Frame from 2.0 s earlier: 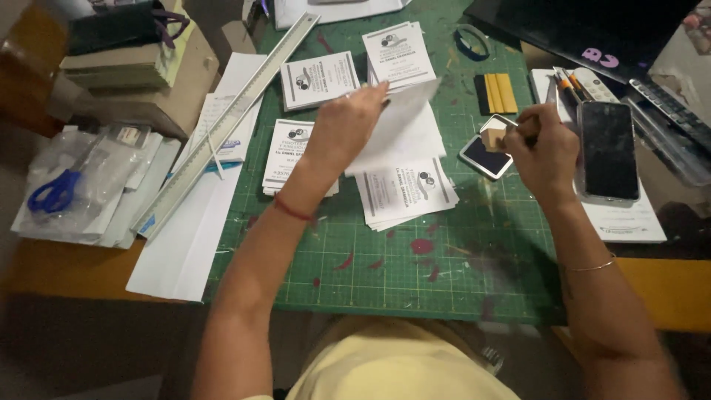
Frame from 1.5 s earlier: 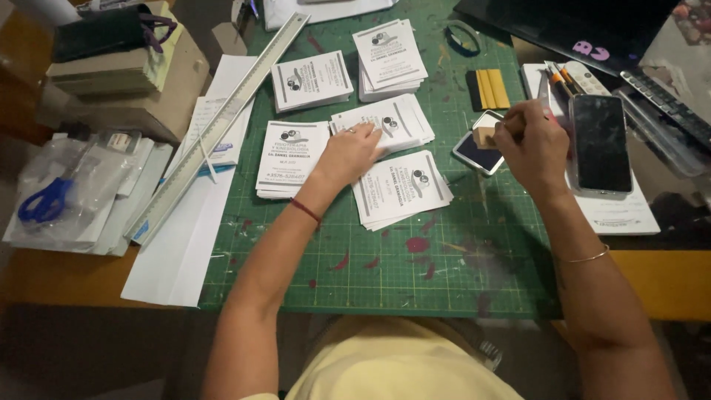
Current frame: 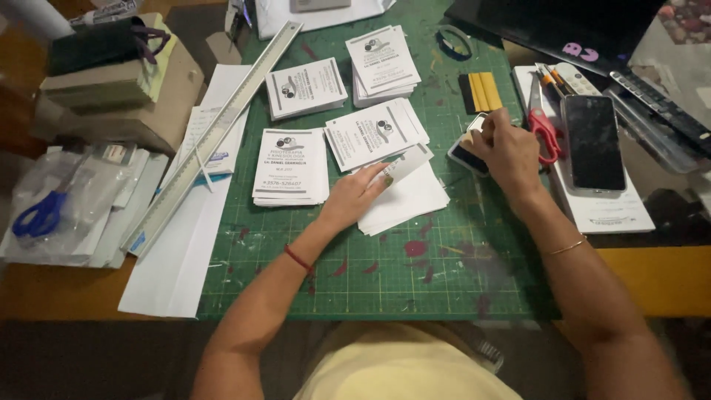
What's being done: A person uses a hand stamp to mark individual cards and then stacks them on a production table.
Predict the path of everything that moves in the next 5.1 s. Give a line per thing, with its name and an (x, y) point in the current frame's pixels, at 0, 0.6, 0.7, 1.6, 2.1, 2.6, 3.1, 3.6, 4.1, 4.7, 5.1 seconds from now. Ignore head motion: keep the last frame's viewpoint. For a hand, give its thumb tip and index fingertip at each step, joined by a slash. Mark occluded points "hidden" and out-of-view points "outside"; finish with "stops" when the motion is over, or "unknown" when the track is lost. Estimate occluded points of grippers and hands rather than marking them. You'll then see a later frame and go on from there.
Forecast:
wooden hand stamp: (472, 143) (468, 143) (469, 143) (403, 191) (454, 153) (479, 135) (476, 144) (475, 145) (477, 144) stops
folded white printed card: (402, 187) (400, 184) (401, 185) (389, 191) (396, 179) (384, 129) (377, 131) stops
left hand: (387, 179)/(391, 163) (382, 172)/(383, 150) (383, 177)/(386, 156) (385, 175)/(386, 156) (376, 160)/(380, 147) (377, 146)/(376, 132) (404, 207)/(398, 168) (398, 208)/(398, 176) (401, 213)/(398, 176) outside/(571, 352) (419, 239)/(420, 180)
right hand: (472, 132)/(486, 130) (466, 138)/(483, 129) (468, 137)/(484, 129) (405, 190)/(413, 173) (460, 151)/(466, 137) (488, 133)/(496, 122) (474, 133)/(493, 128) (476, 135)/(493, 130) (481, 135)/(495, 132) (486, 130)/(496, 128) (483, 135)/(499, 130)

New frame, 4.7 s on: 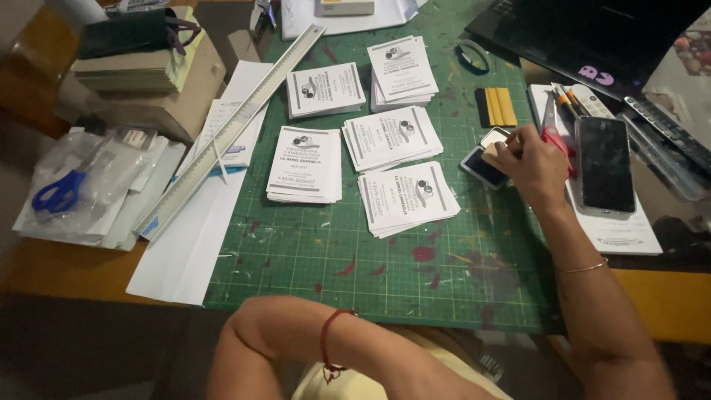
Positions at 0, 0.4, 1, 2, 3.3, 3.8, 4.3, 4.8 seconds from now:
wooden hand stamp: (493, 154) (495, 156) (494, 154) (485, 160) (482, 159) (484, 160) (478, 154) (416, 199)
left hand: outside/(577, 358) (428, 244)/(433, 187) (403, 222)/(407, 187) (398, 193)/(403, 168) (394, 185)/(400, 169) stops
right hand: (500, 144)/(510, 143) (496, 149)/(512, 145) (496, 147)/(508, 144) (488, 148)/(499, 152) (479, 150)/(499, 151) (486, 151)/(503, 152) (479, 149)/(499, 148) (421, 197)/(427, 181)

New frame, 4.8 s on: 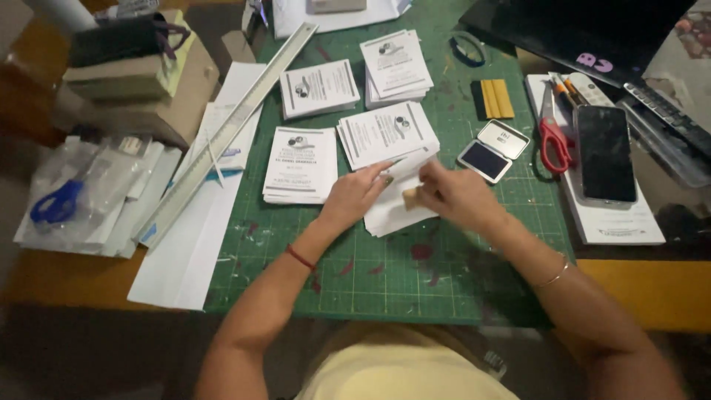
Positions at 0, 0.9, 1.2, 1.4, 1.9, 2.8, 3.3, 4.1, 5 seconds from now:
wooden hand stamp: (413, 198) (423, 189) (495, 137) (495, 136) (489, 140) (490, 140) (486, 147) (477, 153) (445, 178)
folded white printed card: (400, 194) (400, 192) (403, 164) (397, 131) (388, 132) (383, 127) stops
left hand: (387, 179)/(393, 163) (386, 179)/(393, 164) (383, 145)/(390, 126) (384, 124)/(387, 105) (382, 162)/(385, 145) (400, 222)/(402, 183) (397, 206)/(404, 180) (393, 195)/(400, 180) (389, 184)/(396, 174)
right hand: (419, 195)/(424, 179) (429, 190)/(433, 175) (506, 131)/(515, 123) (505, 132)/(516, 126) (502, 135)/(511, 127) (497, 136)/(511, 127) (489, 138)/(505, 139) (474, 147)/(495, 146) (452, 175)/(458, 162)

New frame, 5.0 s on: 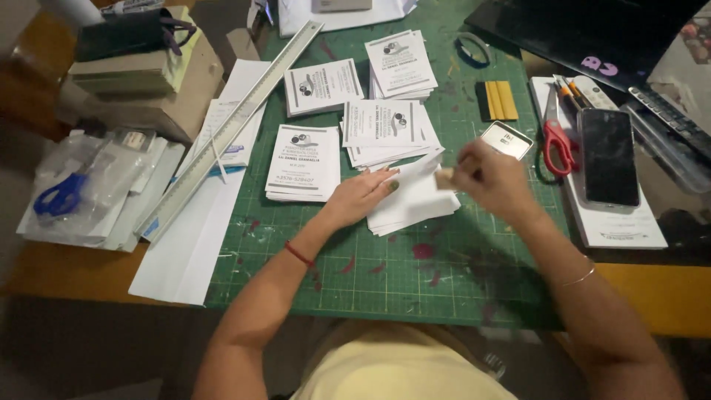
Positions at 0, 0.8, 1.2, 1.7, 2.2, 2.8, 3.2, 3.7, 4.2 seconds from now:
wooden hand stamp: (447, 178) (414, 199) (490, 148) stops
folded white printed card: (410, 193) (400, 194) (405, 185) (393, 129) (390, 133) (390, 133) (396, 132) stops
left hand: (391, 183)/(398, 173) (390, 179)/(395, 171) (391, 170)/(391, 163) (384, 150)/(386, 138) (386, 135)/(373, 104) (341, 119)/(346, 107) (345, 126)/(349, 113) (394, 163)/(394, 130) (402, 159)/(395, 126)
right hand: (454, 175)/(460, 162) (419, 198)/(428, 182) (499, 140)/(506, 131) (498, 148)/(504, 135) stops

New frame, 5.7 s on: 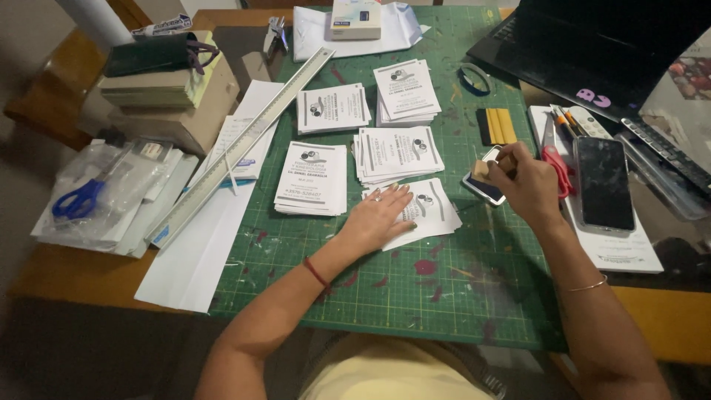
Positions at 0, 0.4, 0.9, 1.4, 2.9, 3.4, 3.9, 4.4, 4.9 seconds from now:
wooden hand stamp: (483, 171) (488, 167) (470, 181) (478, 175) (477, 173) (479, 170) (480, 171) (424, 204) (413, 213)
left hand: (414, 227)/(413, 195) (411, 210)/(411, 185) (410, 205)/(405, 183) (413, 235)/(417, 204) (403, 202)/(400, 198) (399, 198)/(397, 189) stops
right hand: (489, 165)/(500, 158) (489, 162)/(503, 155) (471, 177)/(483, 166) (486, 171)/(497, 162) (475, 166)/(494, 171) (481, 163)/(499, 165) (484, 163)/(502, 158) (429, 201)/(438, 185) (414, 210)/(428, 198)

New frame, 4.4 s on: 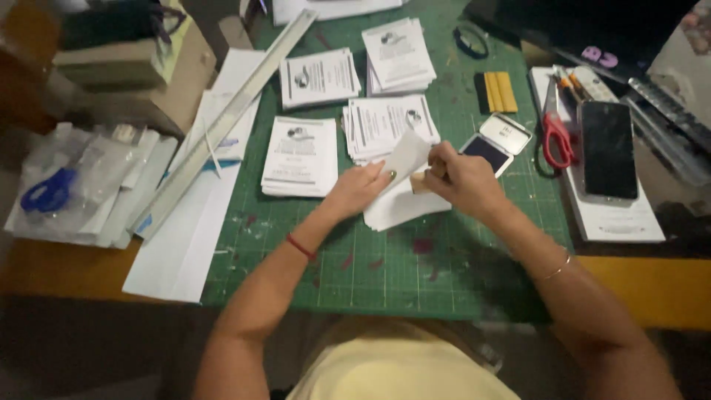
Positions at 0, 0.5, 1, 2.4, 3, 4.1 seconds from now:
wooden hand stamp: (421, 181) (409, 190) (479, 146) (491, 138) stops
folded white printed card: (403, 181) (398, 180) (407, 183) (389, 123) stops
left hand: (396, 175)/(392, 165) (393, 175)/(390, 167) (394, 172)/(394, 167) (487, 379)/(569, 325) (404, 218)/(405, 168) (401, 212)/(404, 173)
right hand: (426, 178)/(436, 160) (410, 188)/(425, 175) (484, 142)/(493, 129) (494, 135)/(507, 125) (496, 135)/(506, 125) (499, 134)/(504, 124)

